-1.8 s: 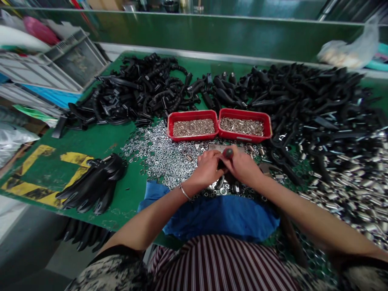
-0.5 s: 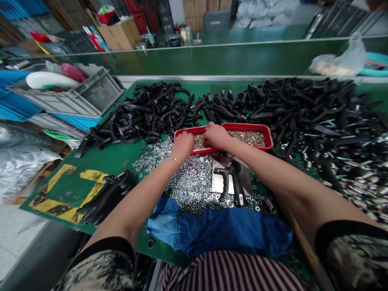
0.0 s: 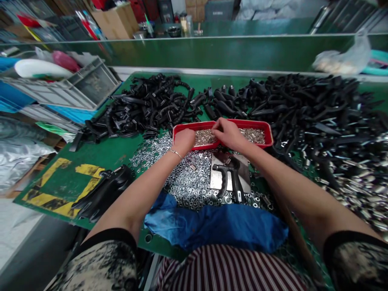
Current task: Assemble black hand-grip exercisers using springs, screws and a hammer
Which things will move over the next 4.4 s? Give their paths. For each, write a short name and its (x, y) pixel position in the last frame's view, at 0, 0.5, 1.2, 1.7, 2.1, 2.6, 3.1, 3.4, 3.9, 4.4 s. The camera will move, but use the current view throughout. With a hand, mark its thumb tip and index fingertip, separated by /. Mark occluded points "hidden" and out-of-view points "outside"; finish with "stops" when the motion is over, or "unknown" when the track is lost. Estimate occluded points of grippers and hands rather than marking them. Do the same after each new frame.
wooden-handled hammer: (291, 224) (291, 224) (291, 224) (291, 224) (311, 221) (307, 214) (273, 180) (280, 182) (319, 187) (343, 173)
left hand: (190, 137)/(191, 138) (190, 135)/(191, 134) (230, 167)/(226, 167) (231, 168)/(226, 169) (228, 173)/(230, 169) (195, 139)/(193, 138) (204, 136)/(205, 138) (227, 155)/(227, 158) (230, 156)/(229, 157) (232, 163)/(229, 160)
right hand: (215, 133)/(214, 133) (232, 169)/(232, 171) (242, 172)/(236, 169) (273, 189)/(264, 185) (277, 198)/(278, 194) (281, 195)/(276, 195) (255, 178)/(252, 179) (260, 180)/(259, 186) (278, 179)/(273, 182) (273, 168)/(268, 175)

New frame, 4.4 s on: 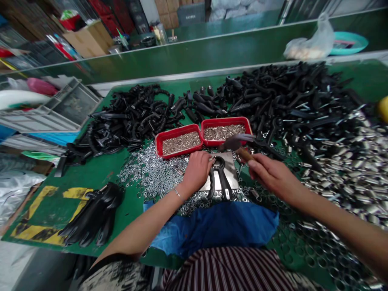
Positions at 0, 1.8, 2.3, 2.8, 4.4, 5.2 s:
wooden-handled hammer: (259, 168) hidden hidden hidden hidden (289, 211)
bunch of black hand-grip exercisers: (94, 214) (87, 219) (24, 264) (49, 260) hidden hidden
left hand: (215, 162)/(213, 160) (86, 200)/(84, 204) outside/(53, 243) (51, 290)/(72, 242) unknown
right hand: (249, 162)/(248, 169) (92, 202)/(106, 202) (50, 228)/(52, 215) (54, 226)/(61, 230) outside outside

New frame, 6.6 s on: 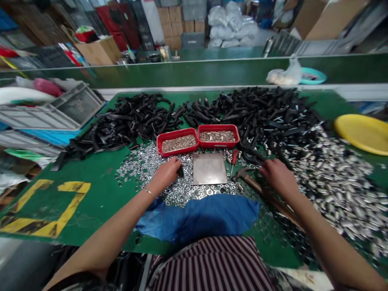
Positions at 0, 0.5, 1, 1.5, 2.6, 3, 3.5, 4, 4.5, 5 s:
short black gripper lever handle: (179, 170) (175, 155) (213, 159) (213, 160) (217, 159) (204, 157) (205, 153) (213, 161) (205, 153) (208, 159)
silver coil spring: hidden (232, 161) (228, 154) (225, 151) (223, 152) (209, 146) (205, 143) (213, 147) (201, 142) (209, 145)
left hand: (175, 172)/(181, 169) (181, 154)/(180, 155) (226, 151)/(226, 152) (225, 154)/(225, 153) (226, 158)/(223, 155) (207, 141)/(209, 145) (210, 144)/(212, 148) (215, 148)/(216, 151) (206, 142)/(210, 145) (214, 145)/(216, 152)
right hand: (262, 168)/(264, 169) (235, 160)/(235, 160) (232, 152)/(235, 154) (228, 149)/(230, 155) (224, 150)/(227, 151) (256, 151)/(255, 153) (254, 150)/(255, 150) (217, 156)/(221, 155) (251, 140)/(252, 139) (277, 126)/(275, 128)

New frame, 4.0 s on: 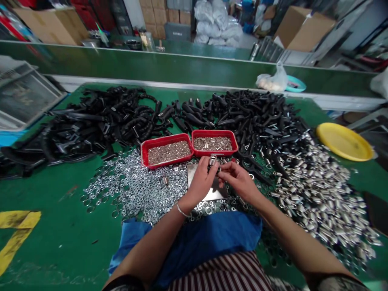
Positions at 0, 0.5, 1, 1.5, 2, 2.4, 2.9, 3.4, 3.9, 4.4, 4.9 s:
short black gripper lever handle: (214, 178) (203, 169) (208, 177) (209, 180) (208, 186) (207, 183) (206, 178) (212, 173) (214, 172) (216, 174) (216, 181)
silver coil spring: (213, 161) (199, 155) (209, 160) (204, 158) (206, 158) (209, 162) (209, 160) (210, 161) (210, 164) (210, 166) (211, 172)
left hand: (216, 162)/(216, 165) (206, 155)/(209, 158) (216, 160)/(217, 166) (213, 158)/(213, 161) (215, 160)/(216, 162) (219, 163)/(217, 167) (217, 163)/(216, 167) (216, 163)/(214, 168) (217, 165)/(217, 166) (217, 168)/(217, 169) (216, 174)/(218, 176)
right hand: (220, 173)/(222, 171) (250, 149)/(249, 148) (273, 134)/(270, 135) (229, 172)/(220, 169) (224, 175)/(219, 170) (221, 172)/(222, 174) (217, 178)/(222, 179) (220, 170)/(218, 189) (221, 174)/(222, 184) (219, 181)/(223, 184) (222, 184)/(222, 192)

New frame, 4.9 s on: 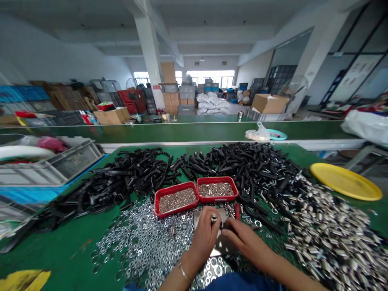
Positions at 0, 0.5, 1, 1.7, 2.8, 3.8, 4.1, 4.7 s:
wooden-handled hammer: (283, 264) (283, 264) (283, 264) (289, 274) (262, 249) (270, 245) stops
short black gripper lever handle: (219, 228) (209, 244) (206, 234) (210, 233) (212, 232) (213, 231) (220, 222) (231, 270)
black gripper handle with hooked top: hidden hidden hidden hidden hidden (179, 165) (185, 186) (210, 258)
silver coil spring: (214, 218) (218, 222) (220, 225) (220, 225) (220, 226) (229, 221) (232, 212) (225, 227)
right hand: (222, 229)/(225, 239) (240, 247)/(239, 252) (259, 238)/(256, 236) (257, 246)/(264, 243) (237, 218)/(238, 229) (227, 219)/(225, 217) (231, 211)/(229, 210) (226, 231)/(228, 233)

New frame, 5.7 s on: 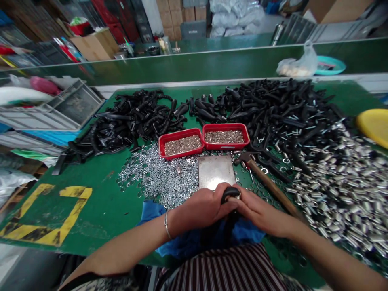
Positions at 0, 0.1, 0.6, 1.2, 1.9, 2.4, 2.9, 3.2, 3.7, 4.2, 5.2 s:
wooden-handled hammer: (273, 188) (273, 188) (273, 188) (273, 188) (273, 188) (274, 188) (269, 176) (267, 175) (263, 178) (263, 180) (298, 204)
short black gripper lever handle: (230, 224) (229, 223) (218, 184) (218, 184) (218, 184) (218, 184) (218, 184) (218, 183) (217, 184) (223, 178) (213, 180)
black gripper handle with hooked top: (217, 212) (217, 211) (207, 179) (207, 179) (207, 179) (207, 179) (213, 173) (213, 174) (212, 174) (215, 174) (224, 181)
left hand: (233, 203)/(230, 189) (234, 200)/(230, 187) (219, 142)/(218, 144) (215, 132)/(215, 134) (214, 134)/(215, 137) (214, 132)/(216, 131) (217, 170)/(218, 171) (220, 171)/(217, 173) (218, 170)/(217, 173) (223, 183)/(216, 166) (218, 179)/(212, 169)
right hand: (232, 199)/(221, 195) (230, 196)/(220, 191) (233, 136)/(233, 137) (224, 126)/(223, 125) (227, 162)/(228, 165) (239, 164)/(243, 160) (257, 174)/(259, 171) (253, 178)/(244, 162) (252, 176)/(248, 162) (253, 188)/(242, 170) (242, 163)/(251, 161)

